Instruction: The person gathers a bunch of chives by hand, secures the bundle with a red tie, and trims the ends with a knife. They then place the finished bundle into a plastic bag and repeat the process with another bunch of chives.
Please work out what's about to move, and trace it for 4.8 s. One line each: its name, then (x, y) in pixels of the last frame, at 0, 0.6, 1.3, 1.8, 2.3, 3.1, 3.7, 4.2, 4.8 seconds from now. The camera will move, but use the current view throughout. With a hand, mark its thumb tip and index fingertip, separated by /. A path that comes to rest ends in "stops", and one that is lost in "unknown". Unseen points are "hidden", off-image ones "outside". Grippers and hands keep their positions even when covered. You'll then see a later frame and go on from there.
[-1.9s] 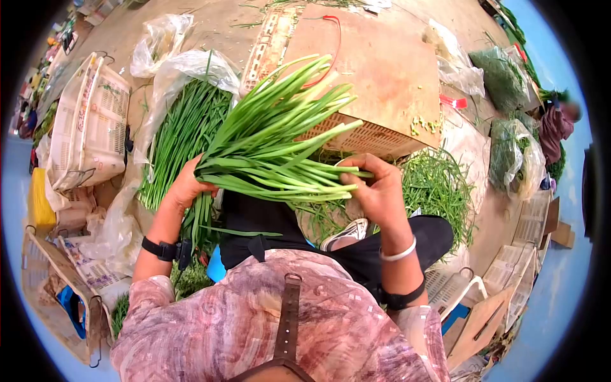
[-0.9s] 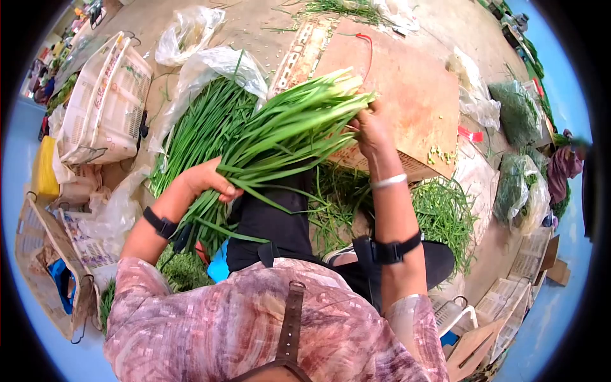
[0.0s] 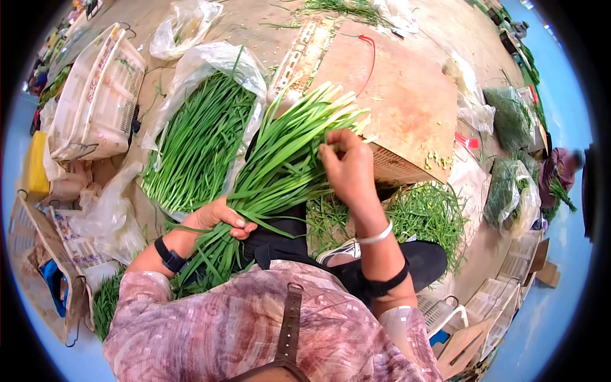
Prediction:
bunch of green chives: (269, 174) (273, 171) (264, 173) (246, 179) (256, 179) (289, 216) (279, 208) (277, 205) (296, 192)
left hand: (241, 223)/(263, 206) (242, 223)/(260, 211) (232, 225)/(252, 214) (225, 220)/(249, 212) (238, 229)/(256, 206) (256, 273)/(269, 257) (252, 265)/(264, 257) (247, 251)/(256, 211) (320, 185)/(348, 168)
right hand: (320, 146)/(329, 139) (296, 203)/(294, 181) (396, 105)/(391, 108) (316, 203)/(304, 219) (370, 153)/(339, 141) (351, 156)/(342, 149) (342, 138)/(332, 117) (359, 130)/(358, 128) (369, 114)/(371, 114)

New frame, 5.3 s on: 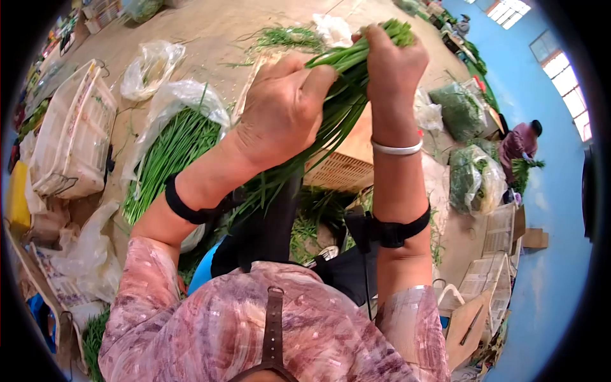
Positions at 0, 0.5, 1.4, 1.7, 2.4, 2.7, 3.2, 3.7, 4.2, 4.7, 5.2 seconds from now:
bunch of green chives: (323, 119) (444, 70) (410, 131) (402, 154) (368, 167) (348, 160) (342, 155) (423, 114) (408, 112) (393, 154) (402, 173)
left hand: (311, 98)/(334, 73) (391, 127)/(406, 101) (351, 122)/(348, 72) (374, 157)/(385, 109) (409, 158)/(387, 68) (375, 148)/(367, 104) (335, 114)/(334, 108) (358, 106)/(380, 101) (358, 121)/(368, 118) (403, 139)/(400, 126) (410, 159)/(414, 148)
right hand: (370, 27)/(368, 30) outside (462, 61)/(463, 64) (483, 110)/(480, 111) (384, 94)/(389, 88) (335, 99)/(346, 79) (325, 169)/(351, 109) (403, 125)/(376, 101) (381, 146)/(371, 113) (396, 179)/(403, 127) (415, 123)/(405, 119)

